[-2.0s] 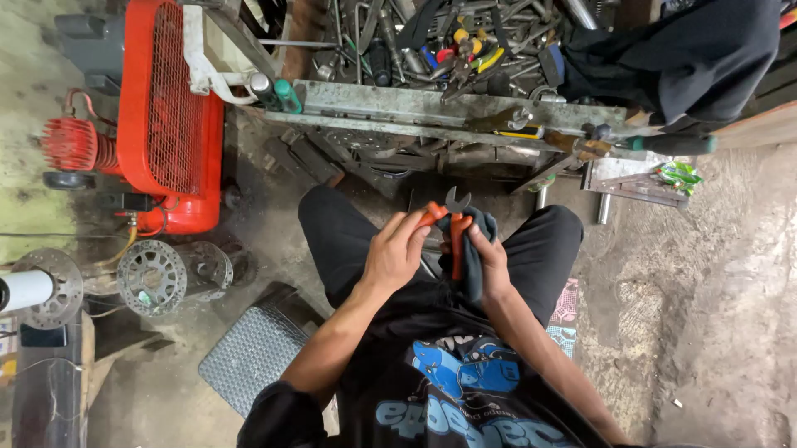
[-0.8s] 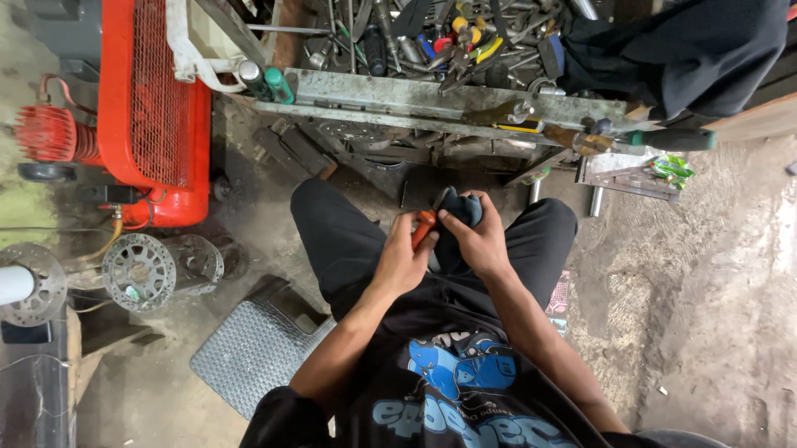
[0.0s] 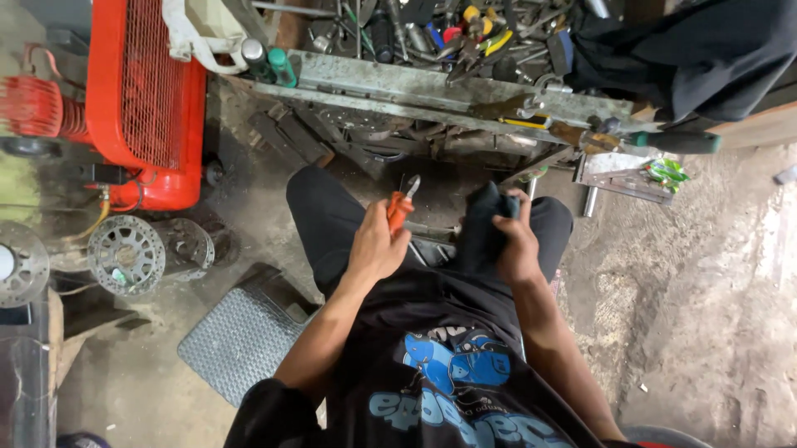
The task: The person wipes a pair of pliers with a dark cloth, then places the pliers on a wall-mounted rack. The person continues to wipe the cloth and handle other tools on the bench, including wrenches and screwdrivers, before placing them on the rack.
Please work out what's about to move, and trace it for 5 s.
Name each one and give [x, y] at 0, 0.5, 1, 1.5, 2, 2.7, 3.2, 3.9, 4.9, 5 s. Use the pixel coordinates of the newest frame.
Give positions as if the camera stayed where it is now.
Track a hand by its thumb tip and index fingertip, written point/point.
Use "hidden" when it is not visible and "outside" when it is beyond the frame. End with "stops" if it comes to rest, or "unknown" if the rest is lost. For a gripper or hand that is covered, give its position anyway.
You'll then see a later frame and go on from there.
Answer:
orange-handled cutting pliers: [400, 208] [439, 232] [438, 235] [431, 224] [398, 210] [346, 207] [350, 216] [334, 217] [384, 207] [389, 208]
dark blue-grey wiping cloth: [484, 221] [476, 200] [463, 209] [449, 204] [431, 188] [397, 159] [366, 148] [343, 170] [424, 191] [421, 192]
left hand: [403, 229]/[390, 203] [437, 256]/[426, 219] [437, 255]/[430, 221] [430, 240]/[428, 215] [401, 218]/[395, 199] [351, 224]/[356, 200] [341, 222]/[359, 226] [319, 207]/[345, 227] [362, 203]/[365, 208] [366, 203]/[367, 209]
right hand: [495, 220]/[506, 190] [471, 195]/[483, 180] [456, 209]/[472, 190] [443, 204]/[455, 184] [424, 186]/[438, 168] [399, 159]/[401, 140] [365, 140]/[376, 125] [343, 173]/[351, 155] [420, 191]/[395, 203] [425, 188]/[399, 202]

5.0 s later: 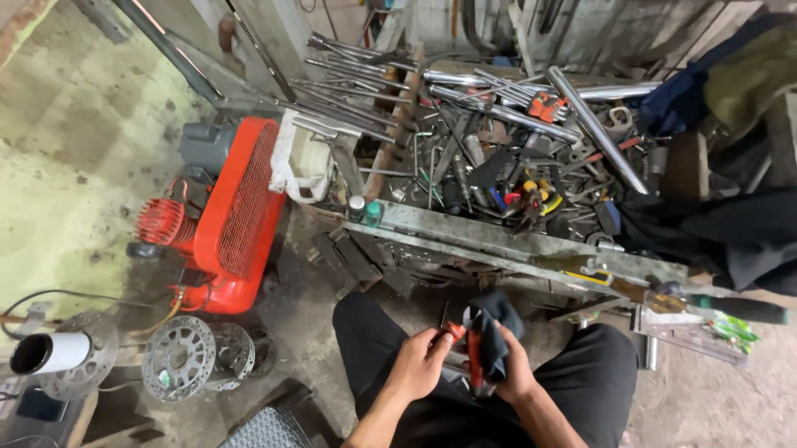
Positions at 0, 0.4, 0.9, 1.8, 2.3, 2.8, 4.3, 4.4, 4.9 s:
orange-handled cutting pliers: [467, 341] [482, 347] [500, 351] [493, 343] [478, 341] [507, 363] [468, 316] [468, 317] [431, 312]
dark blue-grey wiping cloth: [496, 329] [498, 349] [513, 362] [505, 375] [496, 374] [509, 387] [513, 362] [509, 364] [496, 363]
left hand: [450, 334]/[448, 339] [463, 344]/[459, 343] [477, 342]/[455, 341] [463, 335]/[456, 331] [452, 334]/[442, 332] [476, 354]/[465, 345] [453, 319]/[436, 309] [464, 334]/[464, 337] [427, 325]/[441, 328]
right hand: [499, 324]/[474, 335] [514, 336]/[471, 342] [531, 338]/[486, 338] [517, 347]/[487, 352] [504, 346]/[484, 342] [542, 371]/[517, 400] [500, 358]/[495, 363] [485, 366]/[482, 362] [483, 385]/[486, 375]

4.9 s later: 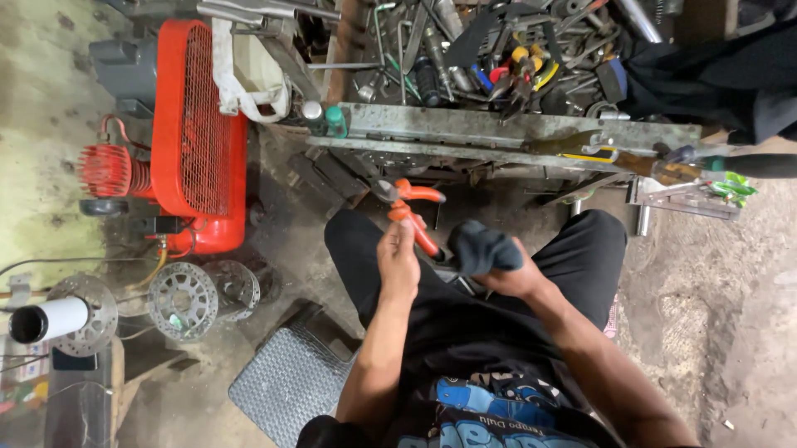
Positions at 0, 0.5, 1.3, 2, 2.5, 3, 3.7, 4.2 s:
orange-handled cutting pliers: [407, 207] [459, 237] [483, 248] [476, 243] [494, 261] [505, 239] [461, 222] [438, 219]
dark blue-grey wiping cloth: [482, 248] [498, 220] [504, 269] [496, 279] [498, 291] [528, 263] [518, 230] [529, 243]
left hand: [405, 221]/[421, 222] [455, 248]/[465, 258] [451, 243]/[474, 233] [459, 249]/[467, 229] [473, 245]/[483, 246] [486, 236]/[489, 233] [449, 230]/[458, 240] [415, 230]/[432, 217]
right hand: [470, 271]/[472, 261] [468, 246]/[471, 219] [526, 242]/[481, 246] [501, 257]/[467, 266] [524, 272]/[486, 268] [512, 267]/[502, 248] [495, 244]/[500, 219] [488, 261]/[501, 221]

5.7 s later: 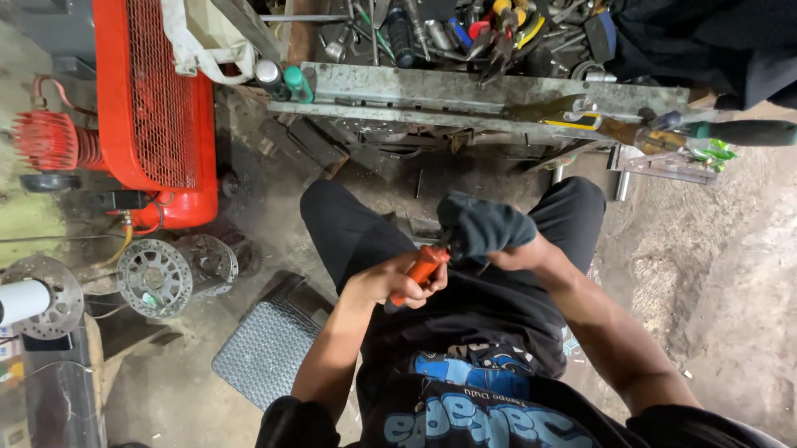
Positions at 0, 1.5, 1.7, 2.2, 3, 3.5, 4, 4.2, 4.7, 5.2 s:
orange-handled cutting pliers: [425, 266] [446, 252] [447, 244] [438, 244] [430, 242] [419, 262] [419, 208] [417, 201] [373, 191] [400, 202]
dark blue-grey wiping cloth: [483, 225] [480, 220] [511, 193] [496, 200] [494, 195] [461, 205] [452, 222] [450, 220] [452, 203] [472, 208]
left hand: [414, 295]/[432, 283] [454, 278]/[446, 238] [446, 271]/[432, 237] [437, 263]/[427, 235] [433, 262]/[436, 257] [400, 258]/[439, 270] [424, 211]/[424, 189] [420, 207]/[418, 185] [349, 178]/[354, 164] [386, 181]/[407, 192]
right hand: [478, 246]/[464, 231] [461, 238]/[452, 220] [483, 192]/[487, 185] [470, 218]/[467, 186] [476, 205]/[473, 181] [439, 230]/[438, 197] [448, 215]/[428, 216] [451, 207]/[421, 217] [437, 215]/[431, 208] [439, 212]/[454, 193]

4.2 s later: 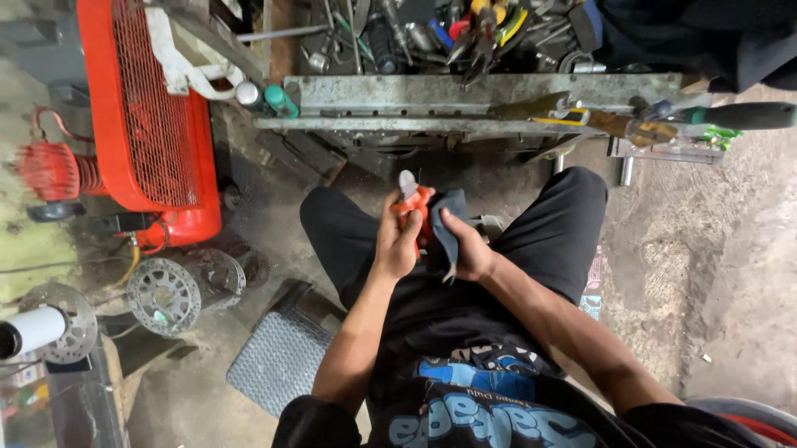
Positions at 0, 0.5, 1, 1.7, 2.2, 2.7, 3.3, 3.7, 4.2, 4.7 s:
orange-handled cutting pliers: [413, 205] [369, 198] [397, 207] [389, 207] [463, 23] outside outside outside stops
dark blue-grey wiping cloth: [447, 223] [448, 206] [466, 210] [483, 195] [473, 192] [461, 198] [463, 193] [465, 185] [460, 189] [466, 182]
left hand: [415, 212]/[413, 190] [344, 186]/[349, 173] [381, 187]/[402, 197] [377, 187]/[375, 188] [509, 27]/outside outside [517, 15]/outside [540, 44]/[553, 1] [436, 196]/[426, 180] [431, 181]/[429, 180]
right hand: [447, 209]/[418, 222] [433, 219]/[428, 211] [434, 216]/[447, 197] [460, 195]/[469, 170] [449, 196]/[453, 174] [438, 205]/[442, 199] [439, 202]/[444, 199] [442, 198]/[448, 189] [444, 221]/[437, 191] [471, 186]/[456, 178]

